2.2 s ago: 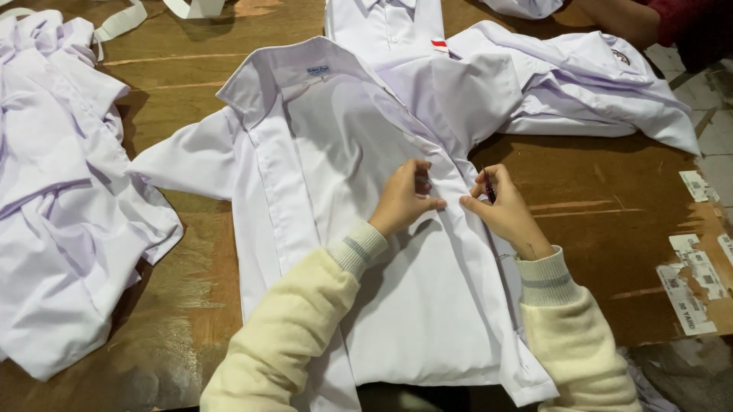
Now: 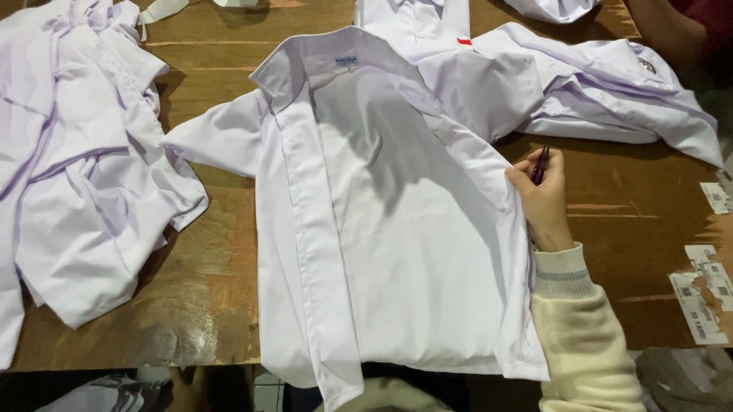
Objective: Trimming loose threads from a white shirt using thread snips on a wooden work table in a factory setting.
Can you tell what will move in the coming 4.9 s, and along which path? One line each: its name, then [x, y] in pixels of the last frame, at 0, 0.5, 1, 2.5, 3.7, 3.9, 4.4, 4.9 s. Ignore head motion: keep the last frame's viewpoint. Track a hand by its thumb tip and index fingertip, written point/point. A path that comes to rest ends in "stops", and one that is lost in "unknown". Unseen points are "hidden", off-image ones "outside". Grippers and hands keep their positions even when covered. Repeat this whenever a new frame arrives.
dark purple thread snips: [541, 167] [540, 166] [539, 165] [536, 167] [555, 167] [569, 163] [575, 164] [566, 161]
right hand: [510, 170]/[533, 161] [508, 170]/[530, 157] [507, 170]/[529, 157] [508, 172]/[529, 159] [530, 163]/[551, 156] [545, 156]/[565, 152] [554, 157]/[573, 156] [547, 160]/[564, 157]

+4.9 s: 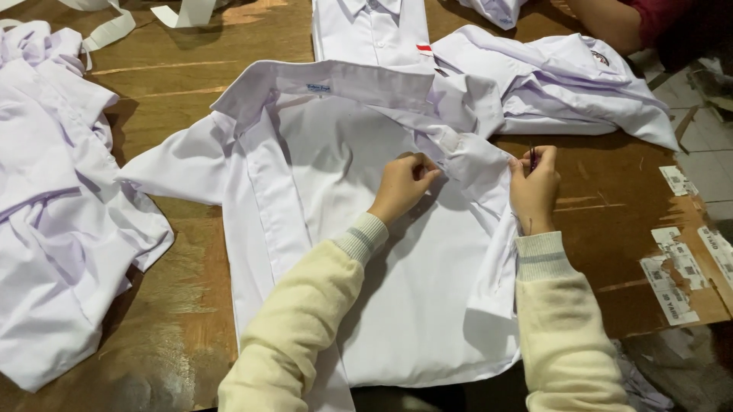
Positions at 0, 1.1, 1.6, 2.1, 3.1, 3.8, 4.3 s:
dark purple thread snips: [531, 161] [473, 180] [465, 178] [463, 175] [464, 178] [462, 181] [457, 177]
left hand: [438, 172]/[432, 171] [444, 179]/[439, 178] [445, 178]/[441, 177] [445, 180]/[441, 178] [444, 177]/[439, 178] [431, 183]/[426, 184] [435, 183]/[427, 185]
right hand: [513, 161]/[529, 157] [470, 189]/[471, 164] [462, 181]/[466, 166] [461, 176]/[464, 163] [459, 180]/[465, 168] [458, 182]/[462, 169] [456, 176]/[459, 167]

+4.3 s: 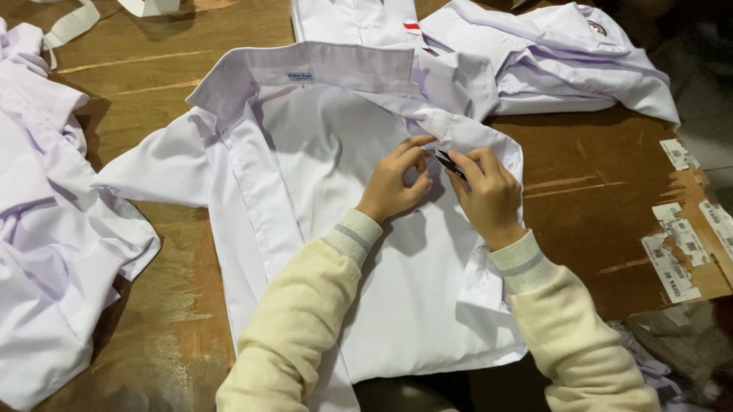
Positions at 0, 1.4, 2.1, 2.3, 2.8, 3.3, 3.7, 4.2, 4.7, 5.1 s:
white collared shirt: [356, 219] [369, 227] [369, 227] [369, 227] [369, 227] [369, 224] [365, 223] stops
dark purple thread snips: [451, 166] [487, 164] [489, 164] [489, 167] [471, 172] [503, 159] [493, 163] [484, 138] [491, 135] [492, 139]
left hand: [428, 173]/[420, 176] [352, 224]/[347, 216] outside outside [276, 331]/[287, 290] [395, 184]/[403, 167] [429, 204]/[443, 178] [427, 204]/[440, 185] [424, 205]/[432, 191] [430, 165]/[432, 158]
right hand: [450, 165]/[453, 155] [477, 160]/[483, 144] [480, 160]/[483, 148] [454, 177]/[480, 148] [462, 175]/[477, 145] [495, 155]/[493, 149] [485, 163]/[485, 149] [469, 136]/[477, 132] [475, 138]/[481, 132] [468, 146]/[480, 137]

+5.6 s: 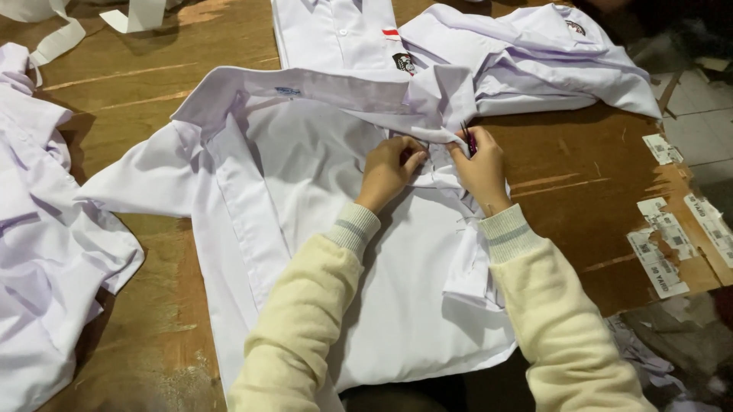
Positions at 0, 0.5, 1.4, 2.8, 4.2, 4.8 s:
dark purple thread snips: [468, 141] [466, 143] [466, 141] [438, 166] [440, 165] [494, 133]
left hand: [426, 153]/[423, 152] [426, 157]/[424, 154] [419, 154]/[418, 151] [424, 153]/[421, 151] [422, 153]/[419, 154] [359, 251]/[360, 250]
right hand: [448, 148]/[459, 138] [449, 148]/[461, 136] [449, 143]/[464, 132] [433, 172]/[431, 159] [434, 174]/[434, 158] [482, 126]/[488, 118]

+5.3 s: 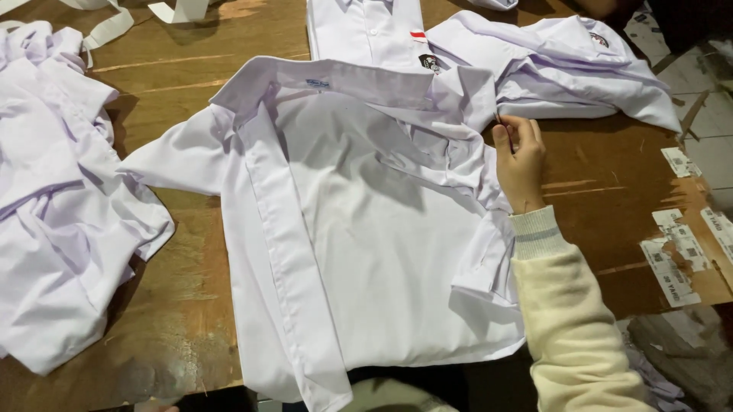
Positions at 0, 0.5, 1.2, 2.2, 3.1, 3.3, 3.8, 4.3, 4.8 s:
white collared shirt: [369, 217] [369, 217] [367, 218] [370, 210] [364, 218] [370, 217] [357, 225] stops
dark purple thread snips: [504, 130] [504, 130] [499, 146] [507, 141] [483, 189] [371, 310] outside [285, 358] [280, 194]
left hand: [208, 405]/outside [180, 378]/[186, 368] [404, 161]/[411, 158] [378, 70]/[407, 60] [251, 142]/[239, 146] [220, 124]/[222, 136] [207, 151]/[197, 134] [222, 169]/[169, 137] [189, 204]/[162, 160]
right hand: [498, 126]/[501, 120] [495, 127]/[502, 120] [476, 150]/[493, 141] [486, 132]/[499, 134] [454, 191]/[462, 192] [354, 319]/[360, 311] outside/[240, 388] [276, 365]/[261, 352] [267, 204]/[267, 201]

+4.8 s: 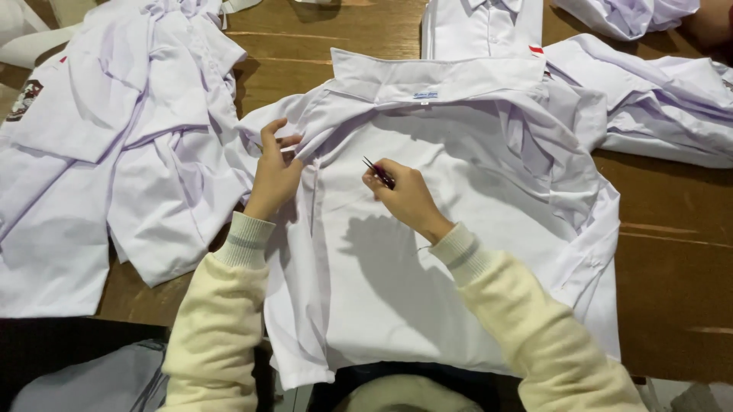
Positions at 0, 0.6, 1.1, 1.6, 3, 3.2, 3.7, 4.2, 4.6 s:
dark purple thread snips: [380, 174] [347, 167] [361, 159] [356, 167] [356, 168] [357, 168] [356, 164] [351, 161] [338, 165]
left hand: [296, 165]/[283, 120] [290, 162]/[308, 143] [294, 169]/[305, 138] [293, 171]/[313, 161] [329, 175]/[322, 169] [328, 167]/[321, 165] [317, 158]/[312, 158] stops
right hand: [367, 181]/[366, 177] [346, 171]/[347, 165] [353, 169]/[355, 163] [352, 174]/[352, 168] [352, 177]/[352, 169] [352, 176]/[352, 168] [340, 172]/[347, 153] [341, 168]/[341, 153] [333, 170]/[334, 156]

